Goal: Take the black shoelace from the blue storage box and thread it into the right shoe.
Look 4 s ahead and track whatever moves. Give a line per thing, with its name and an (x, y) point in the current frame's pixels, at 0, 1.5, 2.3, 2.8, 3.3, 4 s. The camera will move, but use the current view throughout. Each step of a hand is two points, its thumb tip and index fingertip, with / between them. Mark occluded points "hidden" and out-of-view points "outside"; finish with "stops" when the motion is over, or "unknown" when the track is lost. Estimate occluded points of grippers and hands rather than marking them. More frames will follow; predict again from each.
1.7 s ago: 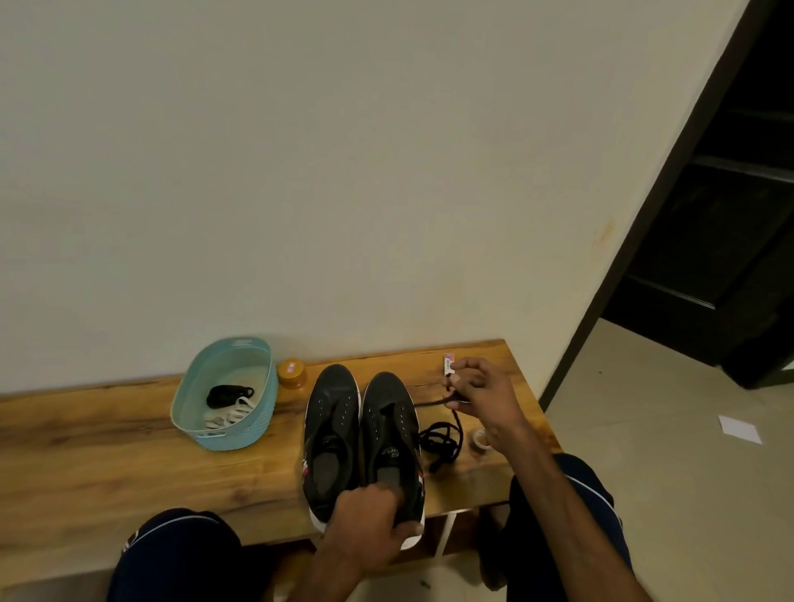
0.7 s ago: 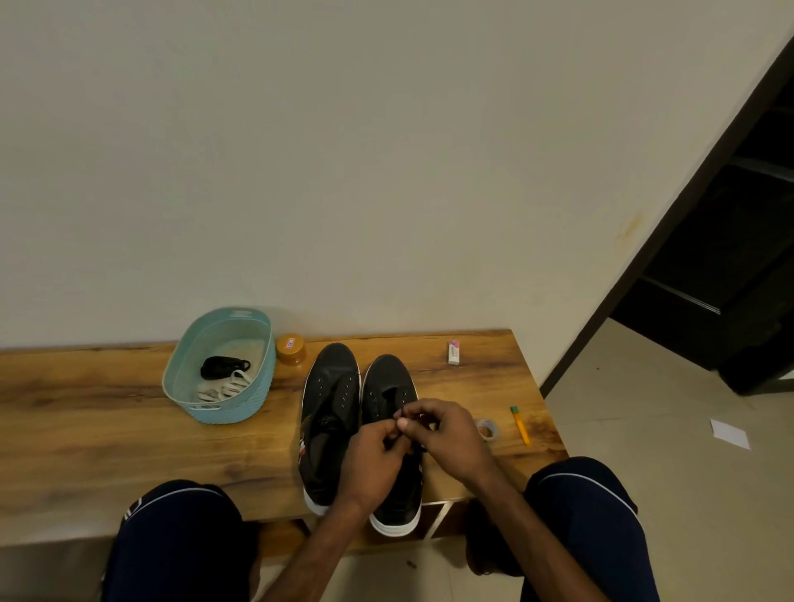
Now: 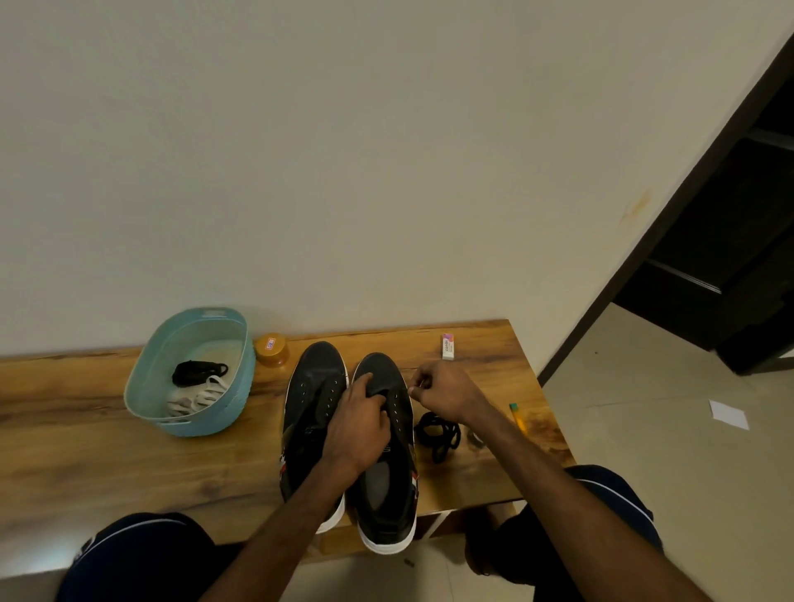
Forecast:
black sneaker with white sole: (391, 452) (393, 462) (391, 461) (395, 469) stops
black shoelace: (437, 433) (441, 443) (441, 441) (441, 444) (437, 450) (454, 421)
left hand: (385, 409)/(390, 399) (394, 409)/(393, 392) (380, 398)/(383, 397) (375, 395)/(364, 386) (348, 422)/(360, 420) (361, 419)/(367, 415)
right hand: (411, 390)/(411, 393) (408, 403)/(407, 401) (399, 388)/(386, 391) (388, 390)/(386, 396) (376, 418)/(377, 420) (380, 414)/(376, 417)

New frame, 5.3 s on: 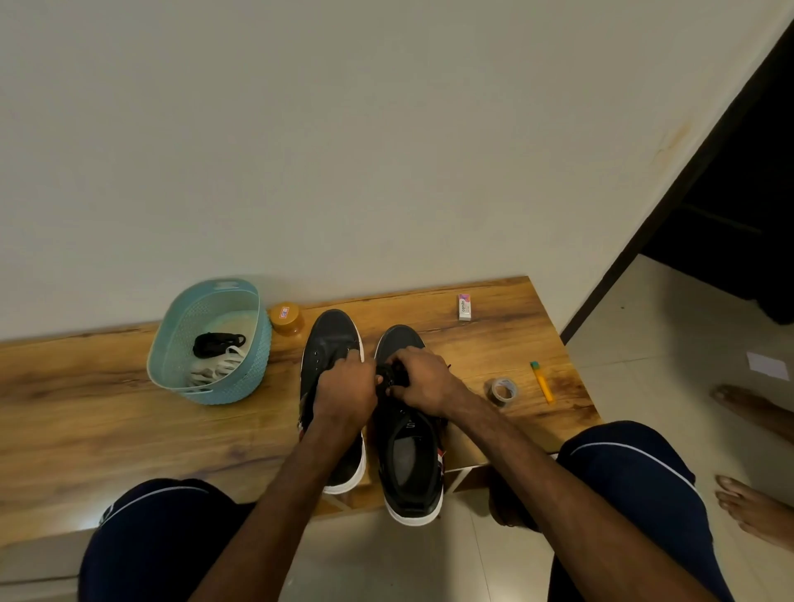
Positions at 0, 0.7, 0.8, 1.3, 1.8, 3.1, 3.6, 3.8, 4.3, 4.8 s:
black shoelace: (385, 381) (459, 381) (458, 379) (377, 366) (389, 370) (438, 350) (436, 368) (422, 371) (446, 360) (416, 322)
left hand: (377, 368)/(366, 362) (387, 367)/(373, 348) (383, 369)/(372, 356) (365, 338)/(365, 352) (385, 362)/(380, 356) (369, 357)/(358, 364) (372, 360)/(362, 368) (370, 360)/(359, 367) (311, 327)/(323, 299) (271, 109)/(295, 96)
right hand: (387, 390)/(388, 364) (387, 387)/(389, 367) (387, 388)/(389, 367) (387, 383)/(389, 361) (390, 382)/(392, 360) (444, 298)/(434, 289) (445, 353)/(452, 349) (426, 377)/(436, 375) (467, 299)/(454, 291) outside/(422, 1)

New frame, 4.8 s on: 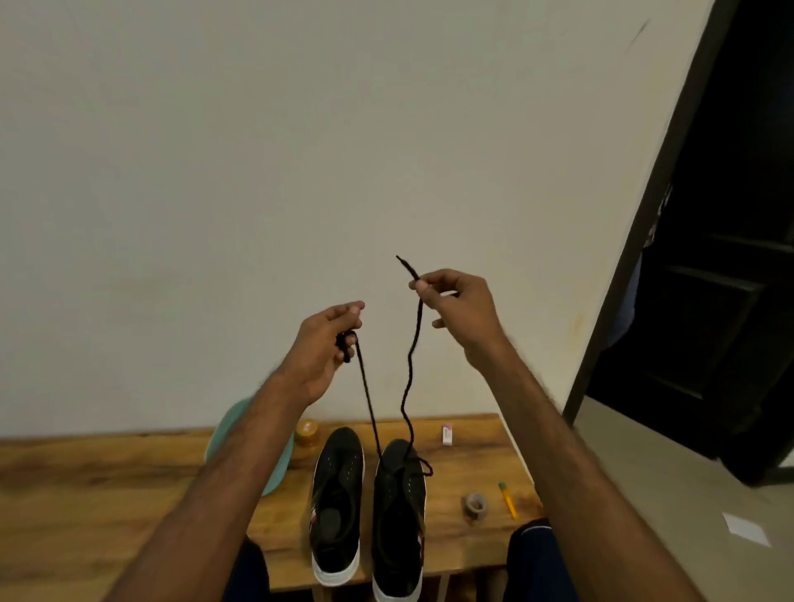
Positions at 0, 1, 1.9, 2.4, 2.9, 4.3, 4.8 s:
black shoelace: (407, 403) (389, 468) (379, 460) (400, 432) (412, 385) (427, 395) (401, 472)
left hand: (356, 311)/(365, 306) (381, 462)/(379, 455) (343, 427)/(345, 426) (349, 336)/(356, 324) (385, 224)/(388, 226) (334, 235)/(351, 236) (380, 461)/(378, 463)
right hand: (419, 284)/(414, 286) (392, 485)/(397, 466) (414, 442)/(410, 437) (401, 346)/(393, 348) (410, 229)/(398, 233) (418, 244)/(414, 240) (405, 473)/(399, 470)

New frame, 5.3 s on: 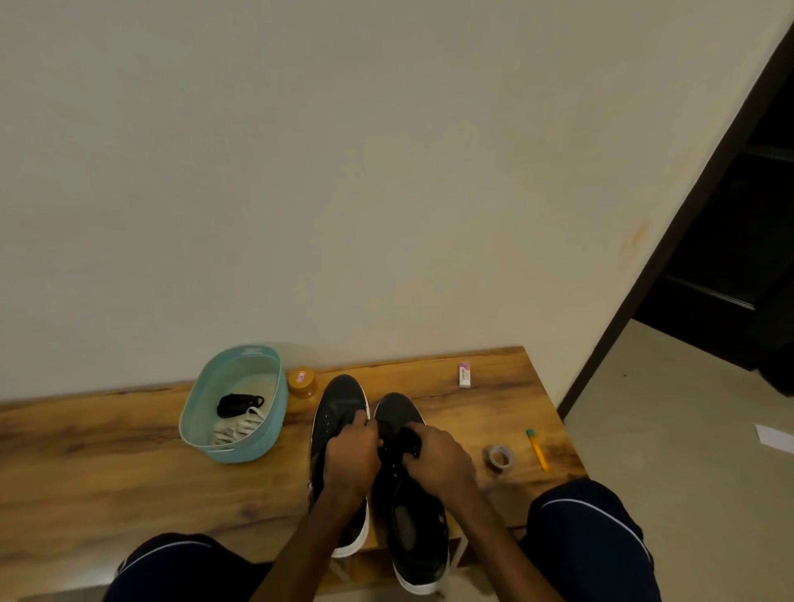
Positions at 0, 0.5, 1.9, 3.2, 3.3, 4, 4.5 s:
black sneaker with white sole: (409, 492) (409, 488) (398, 562) stops
black shoelace: (392, 443) (374, 438) (403, 292) (410, 290) (408, 291) (473, 437) (481, 464)
left hand: (376, 433)/(372, 430) (353, 435)/(352, 441) outside outside outside (287, 250)/(289, 240) (383, 493)/(385, 497)
right hand: (408, 454)/(404, 424) (414, 460)/(415, 437) outside outside outside (472, 248)/(468, 253) (408, 468)/(406, 472)

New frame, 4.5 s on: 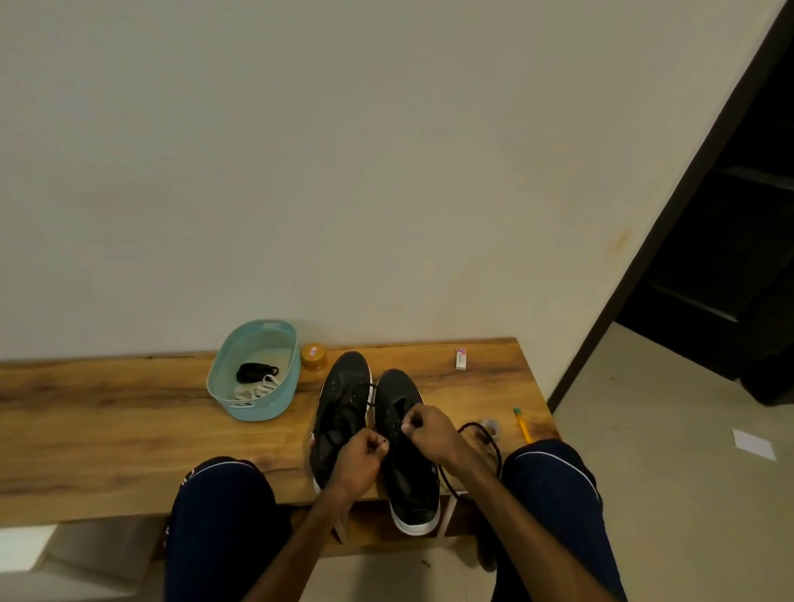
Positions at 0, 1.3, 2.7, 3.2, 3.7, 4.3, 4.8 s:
black sneaker with white sole: (339, 420) (313, 398) (318, 388) stops
black shoelace: (471, 427) (374, 409) (392, 417) (389, 417) (382, 417) (385, 420) (358, 422)
left hand: (385, 447)/(387, 450) (364, 416)/(358, 401) (396, 418)/(379, 412) (392, 411)/(382, 411) (370, 401)/(373, 403) (386, 420)/(381, 416) (336, 369)/(347, 378)
right hand: (408, 428)/(406, 431) (410, 406)/(409, 405) (402, 412)/(398, 417) (393, 416)/(387, 417) (390, 419)/(391, 411) (393, 423)/(397, 407) (395, 424)/(420, 387)

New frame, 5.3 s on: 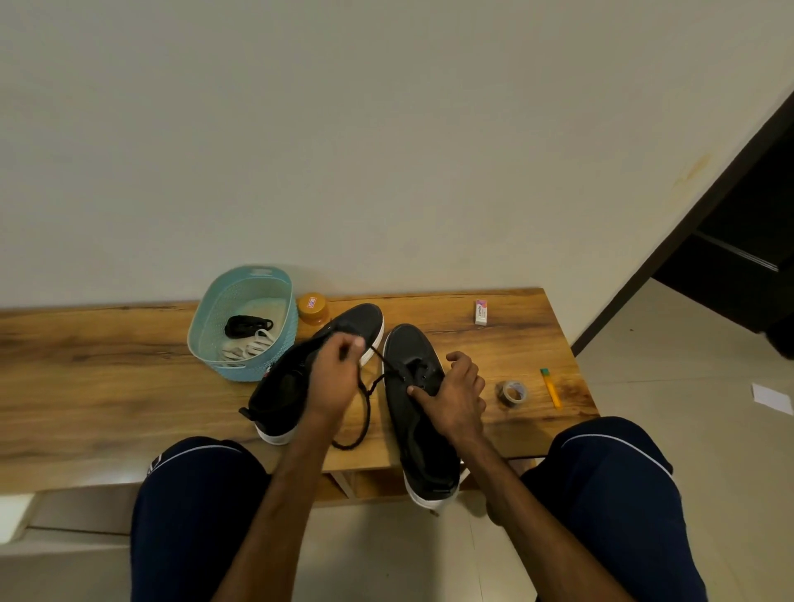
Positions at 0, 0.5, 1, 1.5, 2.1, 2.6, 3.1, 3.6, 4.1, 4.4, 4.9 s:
black shoelace: (368, 389) (371, 393) (368, 412) (359, 449) (345, 388) (373, 350) (385, 341) (386, 410) (383, 418) (384, 420) (381, 432)
left hand: (349, 339)/(360, 345) (368, 388)/(363, 404) (352, 377)/(358, 375) (386, 357)/(379, 364) (359, 311)/(371, 306) (317, 291)/(328, 284) (326, 316)/(329, 331) (375, 340)/(382, 355) (398, 345)/(409, 338) (397, 344)/(408, 352) (403, 368)/(409, 365)
right hand: (408, 389)/(448, 357) (408, 386)/(438, 362) (408, 387)/(432, 357) (409, 386)/(429, 356) (369, 358)/(373, 338) (404, 339)/(398, 350) (455, 313)/(445, 304) (416, 344)/(419, 337) (414, 348)/(420, 343) (409, 342)/(415, 341) (411, 382)/(434, 365)

